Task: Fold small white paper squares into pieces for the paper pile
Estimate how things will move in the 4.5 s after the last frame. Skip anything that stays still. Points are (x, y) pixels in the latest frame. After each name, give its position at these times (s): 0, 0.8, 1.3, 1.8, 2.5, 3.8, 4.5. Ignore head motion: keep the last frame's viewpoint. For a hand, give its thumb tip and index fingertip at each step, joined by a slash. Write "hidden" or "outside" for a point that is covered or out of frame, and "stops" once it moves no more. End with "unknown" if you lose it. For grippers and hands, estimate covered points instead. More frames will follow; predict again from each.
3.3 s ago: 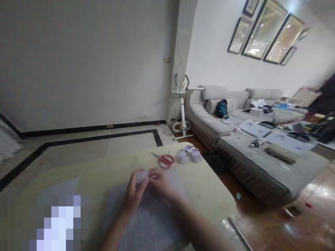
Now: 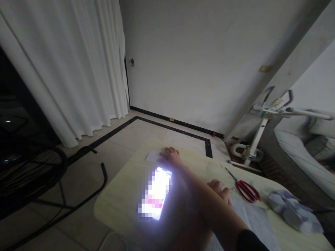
small white paper square: (156, 156) (209, 159) (235, 192) (235, 192) (232, 192) (236, 194) (233, 187)
right hand: (159, 160)/(160, 154) (214, 165)/(215, 149) (241, 189)/(238, 186) (246, 187)/(241, 192) (243, 190)/(241, 195) (245, 192)/(238, 191) (246, 191)/(243, 195)

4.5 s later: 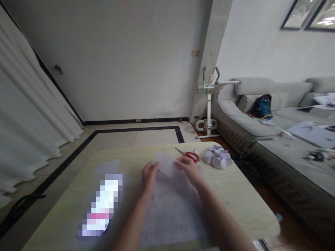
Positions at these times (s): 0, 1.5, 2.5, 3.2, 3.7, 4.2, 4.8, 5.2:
small white paper square: (165, 164) (168, 170) (169, 172) stops
left hand: (161, 163)/(161, 163) (166, 165)/(168, 164) (168, 166)/(168, 168) stops
right hand: (176, 162)/(177, 165) (174, 163)/(169, 158) (171, 164)/(171, 166) stops

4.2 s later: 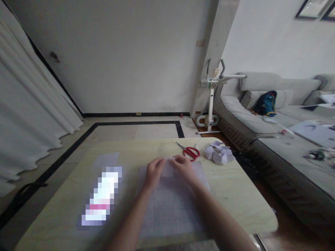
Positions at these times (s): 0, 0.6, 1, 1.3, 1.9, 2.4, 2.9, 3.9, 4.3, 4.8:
small white paper square: (168, 168) (168, 168) (168, 167) (168, 168) (170, 168) (167, 168) (168, 165) (167, 161) stops
left hand: (166, 159)/(168, 160) (166, 159)/(168, 162) (166, 159)/(167, 162) (165, 159)/(166, 163) (167, 160)/(167, 165) (165, 159)/(165, 163) (167, 160)/(167, 165) (166, 160)/(166, 166) (165, 159)/(164, 166) (164, 158)/(161, 166)

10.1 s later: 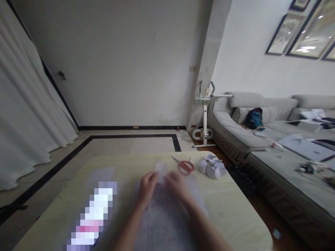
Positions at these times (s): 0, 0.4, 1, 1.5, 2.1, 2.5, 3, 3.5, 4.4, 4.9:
small white paper square: (161, 172) (160, 174) (167, 180) (163, 176) (165, 177) (165, 178) (167, 183) (163, 176) (164, 180) (164, 180)
left hand: (159, 172)/(159, 177) (158, 172)/(159, 175) (164, 176)/(165, 179) (162, 174)/(162, 179) (162, 174)/(163, 175) (160, 173)/(162, 176) (164, 176)/(169, 179) (163, 173)/(163, 170) (164, 175)/(164, 174) (163, 175)/(164, 175)
right hand: (166, 176)/(168, 181) (165, 177)/(167, 180) (173, 172)/(172, 177) (167, 175)/(169, 178) (170, 174)/(170, 174) (170, 177)/(171, 176) (168, 176)/(167, 174) (167, 175)/(166, 172) (167, 176)/(167, 178) (168, 176)/(167, 177)

